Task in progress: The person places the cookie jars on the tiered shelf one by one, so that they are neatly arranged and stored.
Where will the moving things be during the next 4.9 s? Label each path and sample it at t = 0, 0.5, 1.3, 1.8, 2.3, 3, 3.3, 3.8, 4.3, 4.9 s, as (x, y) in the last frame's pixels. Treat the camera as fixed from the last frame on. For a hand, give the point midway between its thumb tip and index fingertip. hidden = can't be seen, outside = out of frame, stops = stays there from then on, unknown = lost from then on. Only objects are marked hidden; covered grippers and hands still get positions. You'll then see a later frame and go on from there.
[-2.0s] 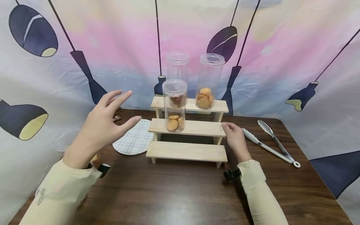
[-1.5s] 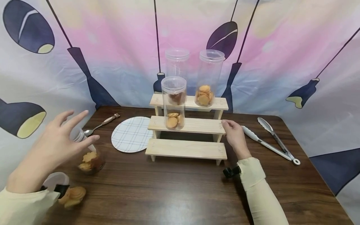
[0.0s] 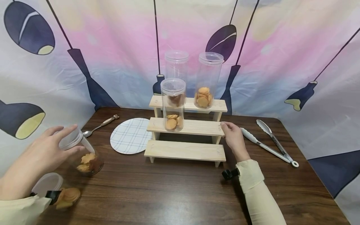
tall clear jar of flower-shaped cookies: (82, 152) (81, 151) (84, 151) (82, 150) (88, 148) (116, 140) (136, 136) (167, 134) (193, 125) (204, 114)
left hand: (75, 135) (74, 134) (74, 134) (72, 133) (80, 133) (109, 126) (127, 122) (163, 119) (192, 114) (207, 103)

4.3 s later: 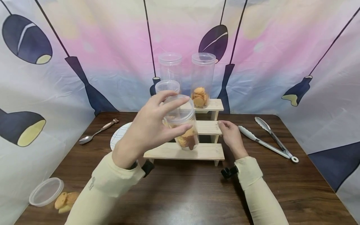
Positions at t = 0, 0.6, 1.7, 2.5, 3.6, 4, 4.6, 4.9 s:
tall clear jar of flower-shaped cookies: (183, 124) (195, 113) (200, 110) stops
left hand: (185, 114) (199, 102) (205, 95) (207, 91) (207, 91) (208, 90) (204, 99) (175, 110)

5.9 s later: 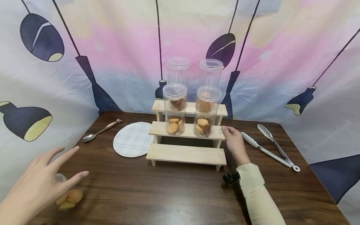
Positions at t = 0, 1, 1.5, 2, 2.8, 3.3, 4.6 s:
short clear jar of swirl cookies: (64, 193) (64, 193) (65, 192) (66, 192) (69, 189) (85, 173) (166, 142)
left hand: (79, 160) (66, 178) (63, 180) (64, 180) (68, 177) (83, 163) (164, 135)

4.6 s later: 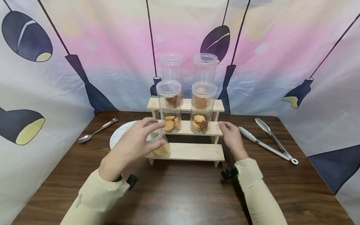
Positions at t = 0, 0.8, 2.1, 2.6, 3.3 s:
short clear jar of swirl cookies: (158, 143) (169, 144) stops
left hand: (159, 134) (174, 137) stops

